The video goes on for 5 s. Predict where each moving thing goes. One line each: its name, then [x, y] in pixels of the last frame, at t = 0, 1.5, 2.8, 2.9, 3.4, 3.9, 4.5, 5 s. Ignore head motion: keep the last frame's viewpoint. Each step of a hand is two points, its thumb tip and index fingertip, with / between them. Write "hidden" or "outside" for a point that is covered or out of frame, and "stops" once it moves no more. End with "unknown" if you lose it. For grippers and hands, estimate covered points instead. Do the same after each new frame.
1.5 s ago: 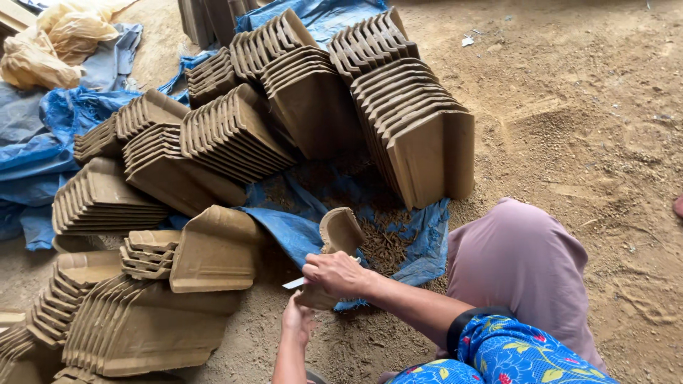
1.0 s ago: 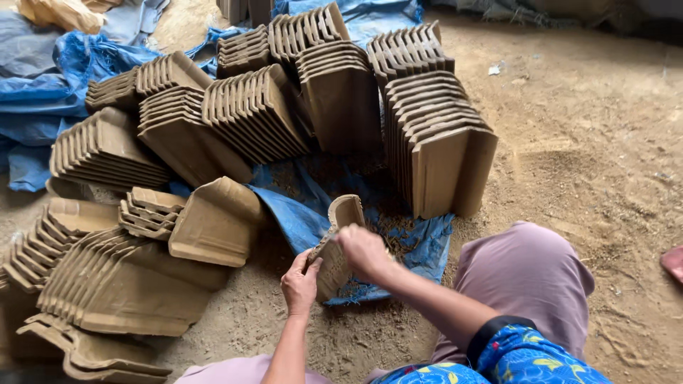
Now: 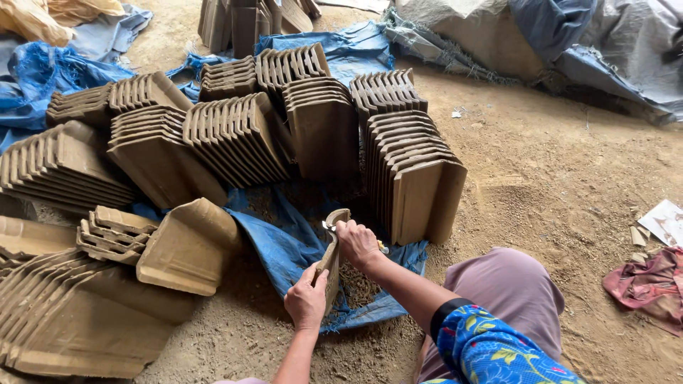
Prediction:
curved clay roof tile: [332, 261] [328, 263] [325, 262] [326, 263] [319, 268] [339, 286] [441, 234] [438, 199]
small trimming knife: [333, 228] [333, 248] [338, 208] [342, 203] [343, 244] [375, 244] [490, 200] [484, 168]
left hand: [325, 273]/[318, 264] [321, 274]/[310, 256] [317, 270]/[307, 258] [320, 281]/[309, 254] [310, 287]/[305, 284] [294, 277]/[295, 280] [402, 246]/[400, 253] [391, 201]/[404, 205]
right hand: [345, 229]/[345, 231] [333, 250]/[341, 268] [347, 213]/[345, 214] [340, 218]/[346, 213] [340, 249]/[339, 250] [390, 258]/[380, 256] [486, 221]/[487, 221] [474, 171]/[469, 183]

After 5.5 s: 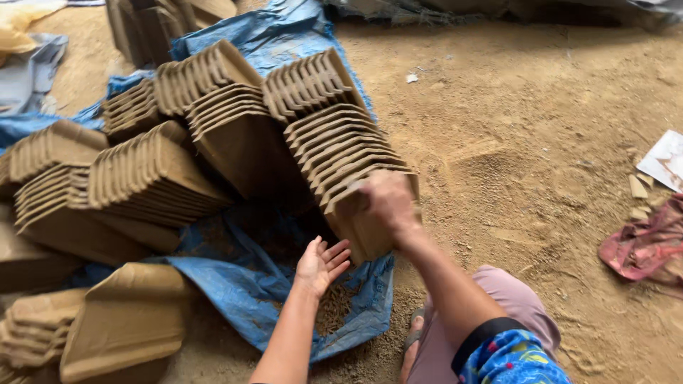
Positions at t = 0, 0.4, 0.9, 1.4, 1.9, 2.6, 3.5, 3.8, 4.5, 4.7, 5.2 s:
curved clay roof tile: [128, 322] [128, 322] [126, 319] [163, 313] [178, 327] [244, 330] [252, 339] [257, 339] stops
small trimming knife: [361, 188] [304, 217] [94, 313] [108, 305] [139, 304] [220, 344] [243, 299] [255, 280] [206, 345] [224, 323] [249, 289]
left hand: [320, 237]/[326, 245] [197, 301]/[196, 297] [72, 380]/outside [105, 365]/[98, 361] outside [189, 374]/[176, 353] outside/[185, 367] outside/[194, 366] [206, 383]/[190, 364] outside/[189, 371] outside/[192, 373]
right hand: [364, 200]/[361, 189] [313, 222]/[315, 222] [95, 317]/[109, 310] [115, 306]/[121, 305] [142, 309]/[155, 308] [230, 358]/[232, 352] [264, 305]/[258, 302] [273, 285]/[269, 282] [225, 356]/[220, 350] [246, 327]/[240, 324] [244, 297]/[262, 296]

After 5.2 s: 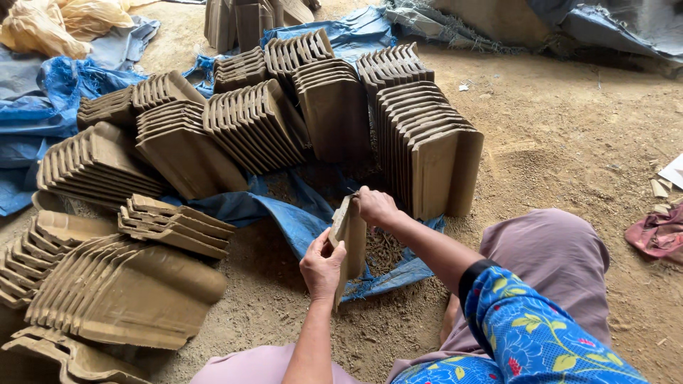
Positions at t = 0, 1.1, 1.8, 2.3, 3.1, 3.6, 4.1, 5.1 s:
curved clay roof tile: [349, 245] [342, 238] [339, 238] [355, 242] [334, 267] [339, 264] [334, 267] [337, 274]
small trimming knife: [357, 194] [330, 232] [321, 250] [371, 200] [354, 256] [355, 241] [373, 235] [350, 259]
left hand: [342, 244]/[329, 228] [323, 243]/[313, 230] [311, 250]/[304, 235] [344, 245]/[330, 228] [346, 258]/[332, 254] [347, 258]/[333, 257] [334, 254]/[328, 253] [341, 255]/[333, 255]
right hand: [354, 199]/[365, 203] [332, 227]/[333, 247] [319, 258]/[337, 273] [373, 207]/[376, 206] [372, 261]/[364, 259] [367, 247]/[364, 250] [371, 239]/[380, 247] [348, 262]/[353, 280]

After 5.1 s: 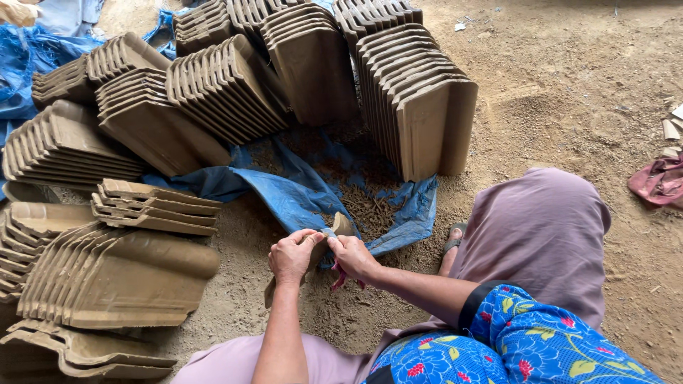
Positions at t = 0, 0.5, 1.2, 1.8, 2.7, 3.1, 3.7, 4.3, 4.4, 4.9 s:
small trimming knife: [331, 237] [327, 235] [322, 233] [316, 234] [328, 240] [343, 223] [356, 217] [337, 224] [341, 224] [356, 226]
left hand: [320, 234]/[312, 233] [317, 231]/[310, 231] [313, 227]/[307, 228] [310, 226]/[305, 224] [321, 233]/[312, 229] [321, 232]/[312, 230] [315, 243]/[309, 236] [279, 247]/[287, 238] [271, 250]/[280, 239] [256, 263]/[267, 249]
right hand: [329, 240]/[335, 258] [327, 239]/[335, 254] [318, 237]/[327, 255] [312, 238]/[322, 250] [323, 241]/[326, 260] [345, 234]/[347, 239] [362, 222]/[364, 224] [349, 230]/[345, 232] [351, 229]/[349, 233] [369, 232]/[366, 236]

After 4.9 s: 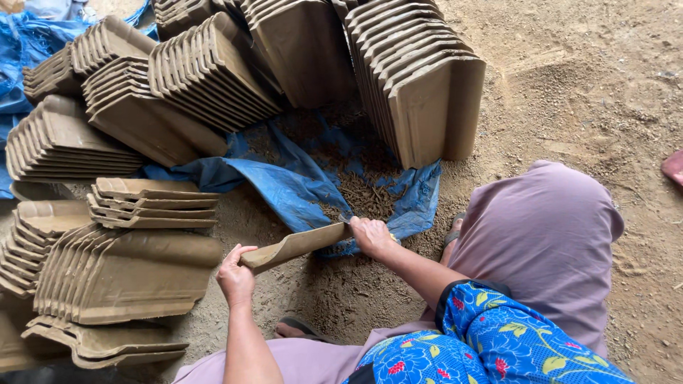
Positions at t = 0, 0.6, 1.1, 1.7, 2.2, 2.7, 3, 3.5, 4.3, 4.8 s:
small trimming knife: [348, 221] [350, 214] [330, 234] [366, 202] [276, 257] [292, 244] [301, 238] [329, 216] [363, 212] [282, 208]
left hand: [244, 263]/[254, 249] [244, 261]/[258, 250] [243, 265]/[258, 252] [252, 258]/[267, 246] [280, 249]/[262, 216] [267, 249]/[273, 220] [296, 248]/[263, 216] [293, 245]/[268, 234] [268, 241]/[250, 238] [267, 227]/[250, 231]
right hand: [360, 227]/[358, 231] [353, 228]/[360, 225] [340, 237]/[344, 240] [370, 209]/[375, 208] [277, 255]/[299, 256] [297, 244]/[307, 243] [313, 246]/[313, 243] [341, 224]/[341, 224] [374, 220]/[373, 225] [285, 210]/[290, 213]

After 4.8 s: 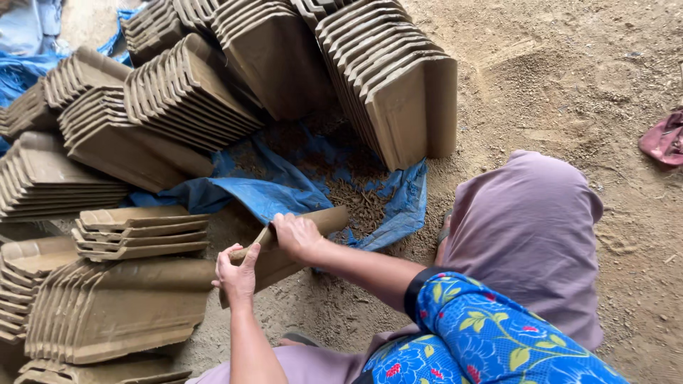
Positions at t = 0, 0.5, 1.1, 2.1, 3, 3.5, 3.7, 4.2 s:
curved clay roof tile: [280, 256] [284, 247] [306, 263] [306, 230] stops
small trimming knife: [272, 223] [339, 208] [353, 245] [280, 228] [313, 196] [333, 182] [340, 176] [326, 188]
left hand: [259, 244]/[242, 249] [249, 248]/[233, 253] [232, 248]/[208, 249] [289, 259]/[289, 241] [285, 264]/[282, 239] [284, 264]/[287, 248] [284, 264]/[287, 248] [289, 263]/[290, 243]
right hand: [275, 224]/[281, 227] [347, 212]/[348, 216] [355, 252]/[361, 260] [295, 233]/[291, 229] [332, 201]/[325, 200] [347, 185]/[344, 183] [354, 180]/[352, 179] [326, 188]/[323, 204]

